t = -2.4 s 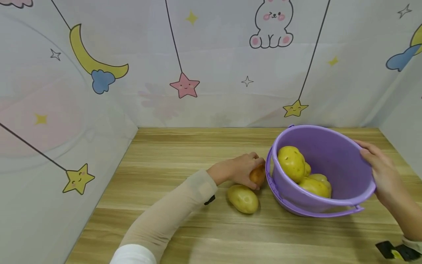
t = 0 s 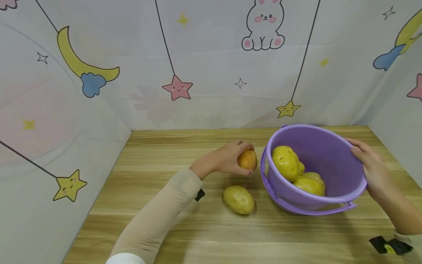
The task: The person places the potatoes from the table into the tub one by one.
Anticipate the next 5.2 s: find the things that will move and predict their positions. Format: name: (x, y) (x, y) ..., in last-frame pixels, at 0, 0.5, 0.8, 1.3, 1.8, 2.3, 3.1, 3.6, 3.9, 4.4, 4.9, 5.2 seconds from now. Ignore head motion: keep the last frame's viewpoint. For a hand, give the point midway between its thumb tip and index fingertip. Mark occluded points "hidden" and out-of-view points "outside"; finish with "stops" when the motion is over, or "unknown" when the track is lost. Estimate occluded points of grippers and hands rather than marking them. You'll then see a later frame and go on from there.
orange-brown potato: (247, 160) (245, 152) (245, 147) (250, 140) (265, 140) (285, 145) (302, 155) (308, 169) stops
left hand: (248, 161) (247, 153) (247, 147) (252, 140) (267, 139) (286, 146) (300, 155) (294, 154) (289, 152) (279, 152) (266, 149) (258, 151)

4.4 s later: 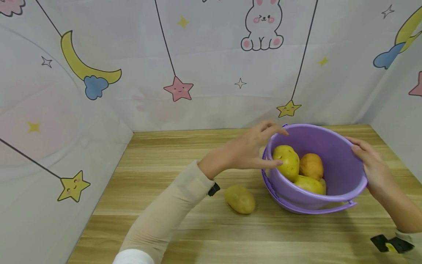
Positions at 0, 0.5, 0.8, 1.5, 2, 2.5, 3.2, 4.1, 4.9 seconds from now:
left hand: (280, 149) (267, 147) (259, 148) (250, 160) (245, 174) (245, 186) (244, 196) (242, 202) (240, 196)

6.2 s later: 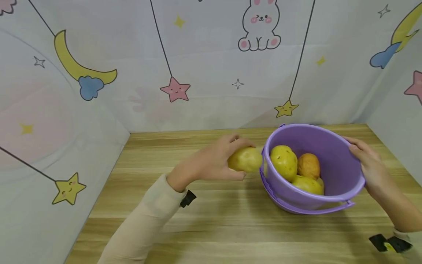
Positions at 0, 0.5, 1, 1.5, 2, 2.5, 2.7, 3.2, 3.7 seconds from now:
pale yellow oblong potato: (245, 159) (258, 151) (286, 154) (305, 158) (311, 154) (317, 154) (313, 156) (322, 151) (322, 151)
left hand: (245, 161) (260, 152) (286, 155) (304, 157) (310, 154) (315, 153) (312, 150) (305, 149) (294, 146)

